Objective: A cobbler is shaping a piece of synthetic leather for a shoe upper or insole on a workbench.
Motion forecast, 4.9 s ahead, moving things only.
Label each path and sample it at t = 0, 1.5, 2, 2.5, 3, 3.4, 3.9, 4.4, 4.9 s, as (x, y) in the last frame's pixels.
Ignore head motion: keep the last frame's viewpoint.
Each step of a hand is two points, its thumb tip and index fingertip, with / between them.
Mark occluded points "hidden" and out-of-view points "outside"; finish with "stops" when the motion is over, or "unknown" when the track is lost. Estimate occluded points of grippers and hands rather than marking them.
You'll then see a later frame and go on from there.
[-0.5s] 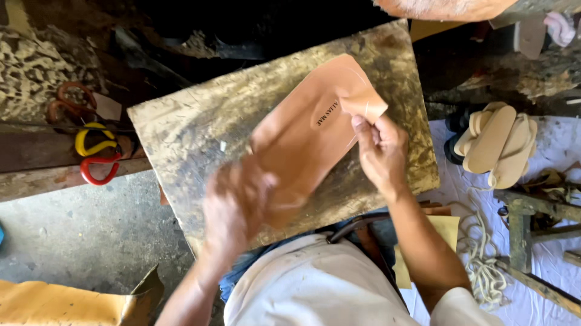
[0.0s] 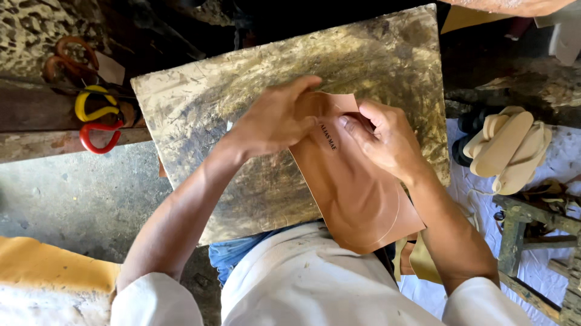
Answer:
tan leather-covered insole stamped ALIAS MAE: (352, 177) (338, 176) (339, 173) (333, 173) (330, 168) (328, 167) (350, 171) stops
left hand: (308, 121)/(315, 89) (300, 120)/(311, 91) (308, 154)/(283, 125) (307, 159)/(301, 155) (302, 163)/(304, 165) (278, 126)/(269, 108) (310, 123)/(324, 108) (297, 129)/(320, 119) (302, 109)/(311, 108)
right hand: (345, 123)/(346, 122) (333, 137)/(331, 133) (346, 140)/(331, 131) (335, 182)/(325, 165) (317, 162)/(310, 131) (329, 139)/(320, 130) (339, 118)/(340, 90) (328, 125)/(328, 111) (330, 115)/(333, 110)

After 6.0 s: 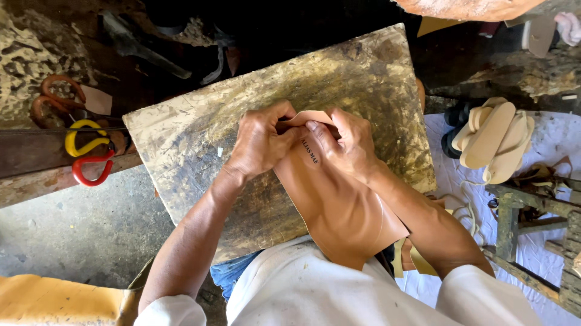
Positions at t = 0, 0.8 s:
tan leather-covered insole stamped ALIAS MAE: (337, 188) (400, 163)
left hand: (304, 131)/(298, 127) (306, 155)/(283, 153)
right hand: (311, 122)/(315, 120) (447, 226)/(415, 220)

